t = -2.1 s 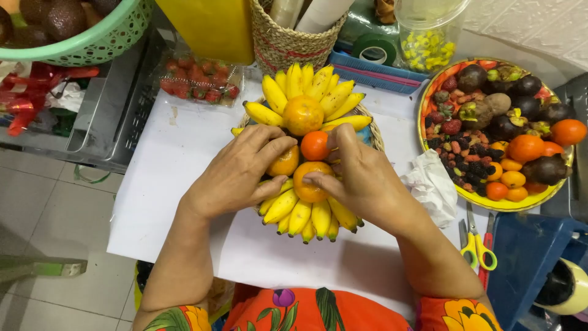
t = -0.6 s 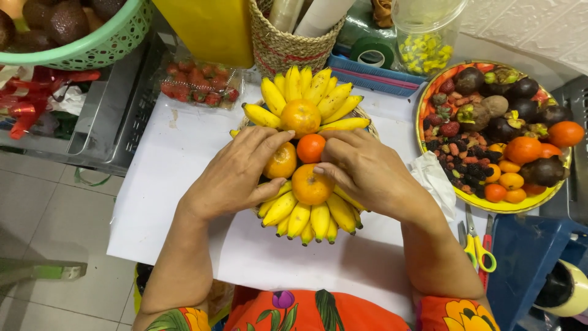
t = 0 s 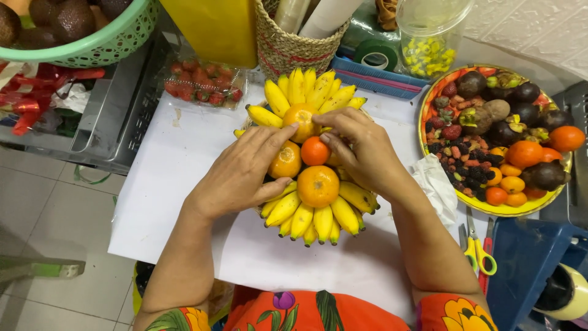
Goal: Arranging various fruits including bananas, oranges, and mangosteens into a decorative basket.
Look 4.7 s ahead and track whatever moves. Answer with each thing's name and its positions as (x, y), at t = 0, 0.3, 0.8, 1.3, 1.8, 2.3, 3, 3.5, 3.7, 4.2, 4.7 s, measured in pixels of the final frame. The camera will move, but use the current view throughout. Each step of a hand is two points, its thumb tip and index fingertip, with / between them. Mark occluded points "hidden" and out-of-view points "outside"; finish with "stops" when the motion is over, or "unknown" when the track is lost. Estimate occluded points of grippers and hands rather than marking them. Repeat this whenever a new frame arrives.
left hand: (288, 179)/(295, 126) (288, 180)/(295, 129) (294, 178)/(297, 126) (286, 177)/(289, 129) (285, 179)/(288, 141) stops
right hand: (325, 135)/(316, 120) (332, 139)/(321, 118) (325, 150)/(326, 138) (321, 152)/(325, 141) (321, 150)/(324, 139) (316, 156)/(323, 141) (323, 153)/(325, 136) (318, 152)/(322, 139) (321, 153)/(323, 141) (322, 153)/(324, 140) (324, 149)/(325, 140)

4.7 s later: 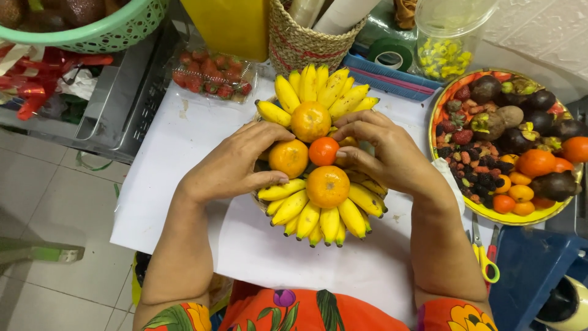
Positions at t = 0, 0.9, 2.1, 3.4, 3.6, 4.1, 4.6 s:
large orange: (347, 147) (347, 151) (355, 156) (347, 149) stops
left hand: (290, 181)/(295, 138) (290, 174)/(294, 133) (319, 102)/(318, 65) (305, 133)/(305, 106) (303, 133)/(301, 105) (296, 138)/(293, 95) (310, 125)/(308, 75)
right hand: (335, 150)/(337, 140) (344, 148)/(341, 140) (399, 137)/(396, 111) (351, 161)/(343, 127) (358, 149)/(342, 124) (362, 135)/(345, 103) (390, 132)/(384, 106)

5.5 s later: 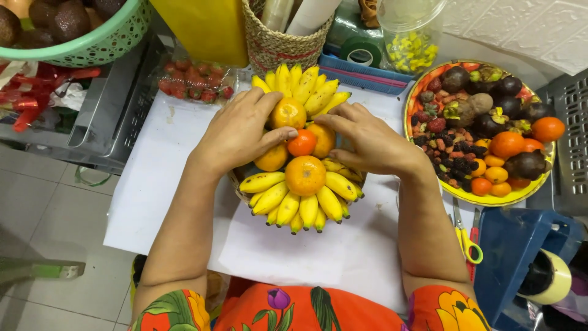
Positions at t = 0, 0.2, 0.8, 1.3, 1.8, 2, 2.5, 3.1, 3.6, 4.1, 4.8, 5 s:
large orange: (288, 116) (291, 115) (301, 112) stops
large orange: (270, 155) (270, 155) (270, 155) (270, 155) (276, 152) (279, 151) (285, 149) (281, 153) (276, 148) (277, 148) stops
large orange: (321, 140) (323, 140) (327, 138) (327, 139) (326, 139) (332, 138) (335, 140) (332, 145) (331, 145) (332, 143) stops
left hand: (292, 131)/(280, 98) (293, 128)/(286, 97) (305, 125)/(308, 93) (302, 123)/(310, 92) (289, 150)/(279, 121) (294, 152)/(280, 137) (308, 149)/(294, 139) (278, 170)/(290, 138) (276, 164)/(285, 127) (278, 163)/(284, 128) (278, 171)/(282, 124) (258, 140)/(269, 120)
right hand: (331, 153)/(317, 120) (322, 159)/(311, 119) (325, 158)/(325, 118) (330, 156)/(329, 120) (324, 160)/(323, 120) (332, 160)/(330, 118) (334, 153)/(323, 122) (327, 155)/(305, 132) (330, 158)/(311, 136) (311, 191)/(302, 154) (322, 187)/(307, 145) (364, 141)/(349, 115)

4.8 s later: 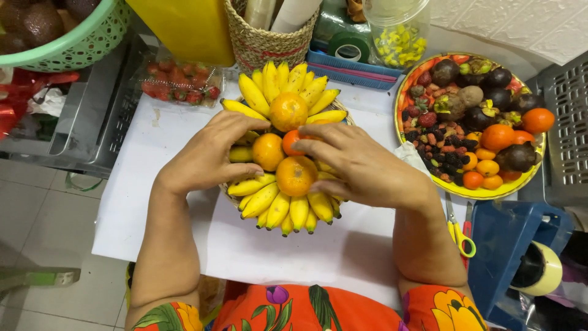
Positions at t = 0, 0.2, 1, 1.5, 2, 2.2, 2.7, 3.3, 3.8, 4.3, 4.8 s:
left hand: (265, 173)/(267, 125) (242, 143)/(253, 122) (248, 167)/(218, 98) (251, 163)/(213, 91) (247, 154)/(221, 79) (243, 152)/(222, 86) (232, 143)/(208, 107) (236, 158)/(226, 146) (236, 151)/(224, 141) (241, 156)/(228, 144) (241, 157)/(232, 141)
right hand: (310, 189)/(293, 147) (351, 140)/(334, 114) (338, 108)/(337, 91) (324, 98)/(319, 85) (328, 97)/(322, 94) (330, 97)/(323, 93) (330, 97)/(324, 92) (329, 98)/(324, 91) (345, 86)/(339, 78) (257, 181)/(256, 162) (263, 179)/(260, 166)

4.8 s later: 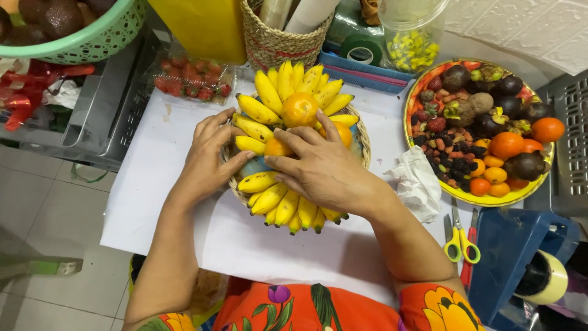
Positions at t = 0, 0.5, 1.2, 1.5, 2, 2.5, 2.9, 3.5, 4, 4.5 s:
left hand: (253, 154)/(244, 138) (252, 155)/(245, 134) (250, 151)/(245, 123) (251, 150)/(252, 127) (254, 144)/(254, 123) (258, 143)/(259, 119) (261, 143)/(259, 122) (254, 140)/(248, 118) (245, 136)/(241, 112) (252, 156)/(251, 129)
right hand: (275, 177)/(272, 163) (274, 177)/(277, 163) (275, 177)/(273, 160) (275, 178)/(275, 159) (275, 177)/(274, 158) (276, 177)/(274, 157) (274, 176)/(272, 154) (273, 184)/(273, 146) (359, 136)/(357, 123) (338, 158)/(338, 121)

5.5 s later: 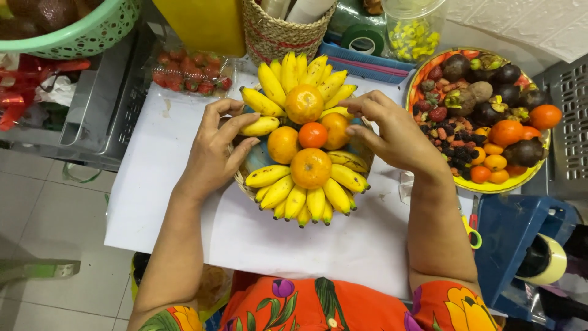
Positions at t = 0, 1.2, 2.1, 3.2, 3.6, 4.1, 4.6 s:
left hand: (255, 138)/(256, 115) (253, 135)/(256, 111) (246, 132)/(242, 104) (239, 134)/(233, 102) (205, 119)/(228, 92) (196, 118)/(243, 92) (205, 111)/(244, 91)
right hand: (347, 129)/(344, 107) (344, 141)/(340, 116) (367, 126)/(363, 113) (367, 137)/(357, 130) (357, 139)/(362, 127) (358, 143)/(361, 107) (361, 144)/(365, 108)

